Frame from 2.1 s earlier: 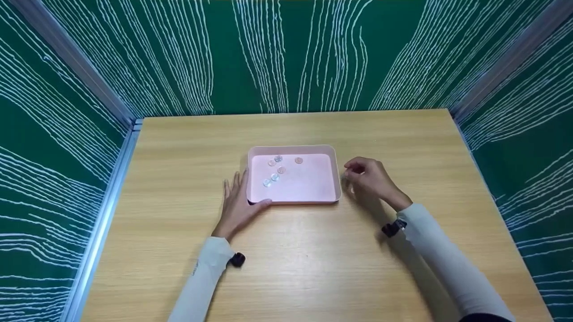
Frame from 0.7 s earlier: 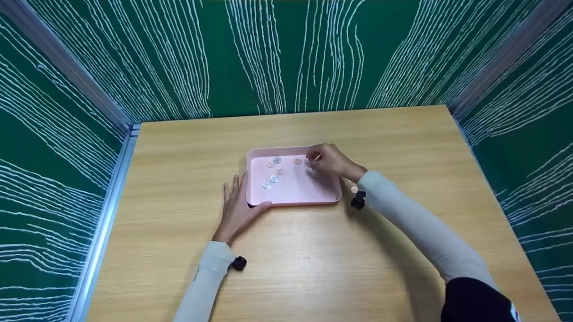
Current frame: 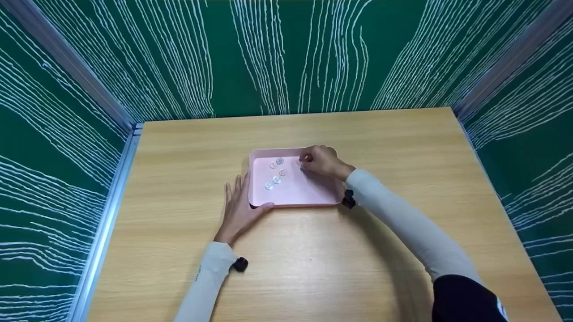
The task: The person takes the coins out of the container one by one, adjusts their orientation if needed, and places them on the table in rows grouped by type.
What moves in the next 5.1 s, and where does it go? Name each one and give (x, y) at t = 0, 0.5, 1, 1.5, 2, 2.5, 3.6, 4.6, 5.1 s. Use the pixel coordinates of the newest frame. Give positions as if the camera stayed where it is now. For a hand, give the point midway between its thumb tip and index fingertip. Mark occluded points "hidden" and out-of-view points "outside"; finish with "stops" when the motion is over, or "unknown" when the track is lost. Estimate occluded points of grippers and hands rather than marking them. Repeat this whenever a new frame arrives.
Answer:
copper coin: (300, 163) (299, 163) (301, 166) (303, 172) (309, 171) (322, 172) (364, 178) (380, 188) (381, 191)
right hand: (311, 162) (310, 160) (312, 167) (312, 172) (319, 171) (335, 173) (376, 177) (393, 186) (390, 188)

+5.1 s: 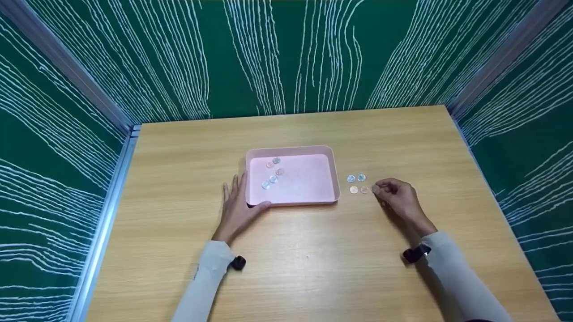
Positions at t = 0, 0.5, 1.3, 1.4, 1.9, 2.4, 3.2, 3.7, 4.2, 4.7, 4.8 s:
right hand: (385, 185) (385, 185) (388, 186) (388, 187) (389, 185) (382, 175) (359, 167) (337, 164) (324, 164) (313, 163) (308, 163)

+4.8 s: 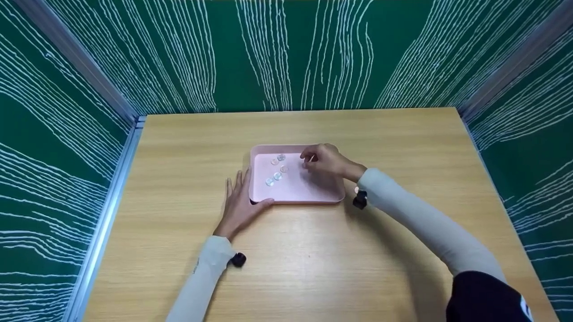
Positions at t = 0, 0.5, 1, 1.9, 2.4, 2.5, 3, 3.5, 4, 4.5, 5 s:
copper coin: (284, 169) (284, 169) (284, 169) (284, 169) (285, 168) (284, 169) (285, 169) (289, 169) (310, 163) (331, 164) (357, 169)
right hand: (314, 162) (303, 165) (296, 167) (294, 168) (294, 168) (295, 169) (295, 170) (298, 171) (321, 163) (343, 163) (370, 169)

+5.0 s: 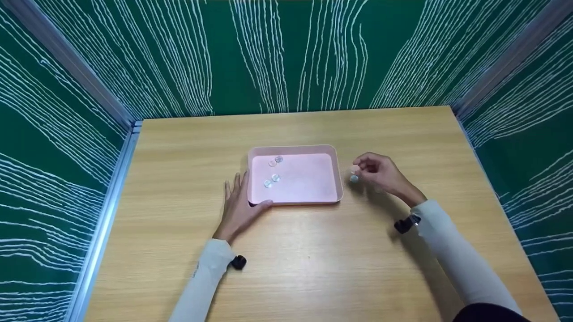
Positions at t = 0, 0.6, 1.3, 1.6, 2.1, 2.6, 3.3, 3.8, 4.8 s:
copper coin: (355, 169) (388, 182) (396, 191) (391, 193) (390, 191) (387, 191) (387, 189) hidden hidden
right hand: (367, 168) (400, 180) (408, 189) (402, 189) (400, 187) (399, 188) (399, 188) (390, 182) (348, 168)

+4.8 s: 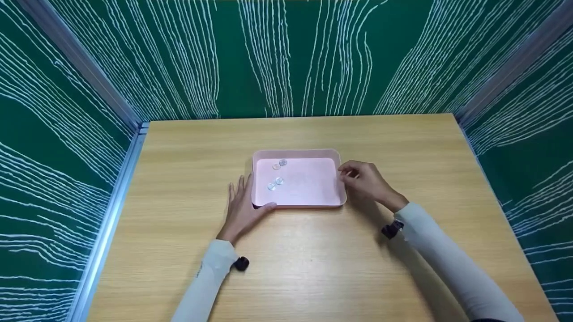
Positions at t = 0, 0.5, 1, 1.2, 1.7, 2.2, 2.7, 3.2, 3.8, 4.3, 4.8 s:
silver coin: (279, 182) (279, 182) (279, 182) (279, 182) (279, 182) (279, 182) (279, 180) (279, 180) (281, 183) (284, 182) (305, 169)
right hand: (351, 173) (332, 172) (316, 171) (311, 171) (300, 175) (292, 177) (291, 178) (291, 178) (292, 182) (295, 179) (320, 166)

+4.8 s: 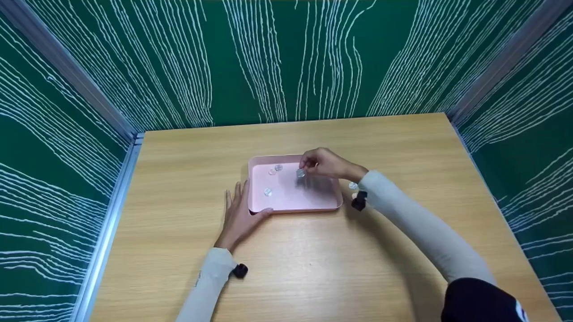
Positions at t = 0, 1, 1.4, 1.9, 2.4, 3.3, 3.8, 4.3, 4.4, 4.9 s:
silver coin: (300, 174) (335, 174) (346, 183) (355, 192) (357, 204) (367, 194) (374, 184) (372, 183) (372, 184) hidden
right hand: (315, 169) (350, 170) (363, 179) (371, 191) (373, 202) (383, 190) (389, 181) (389, 180) (388, 180) (373, 176)

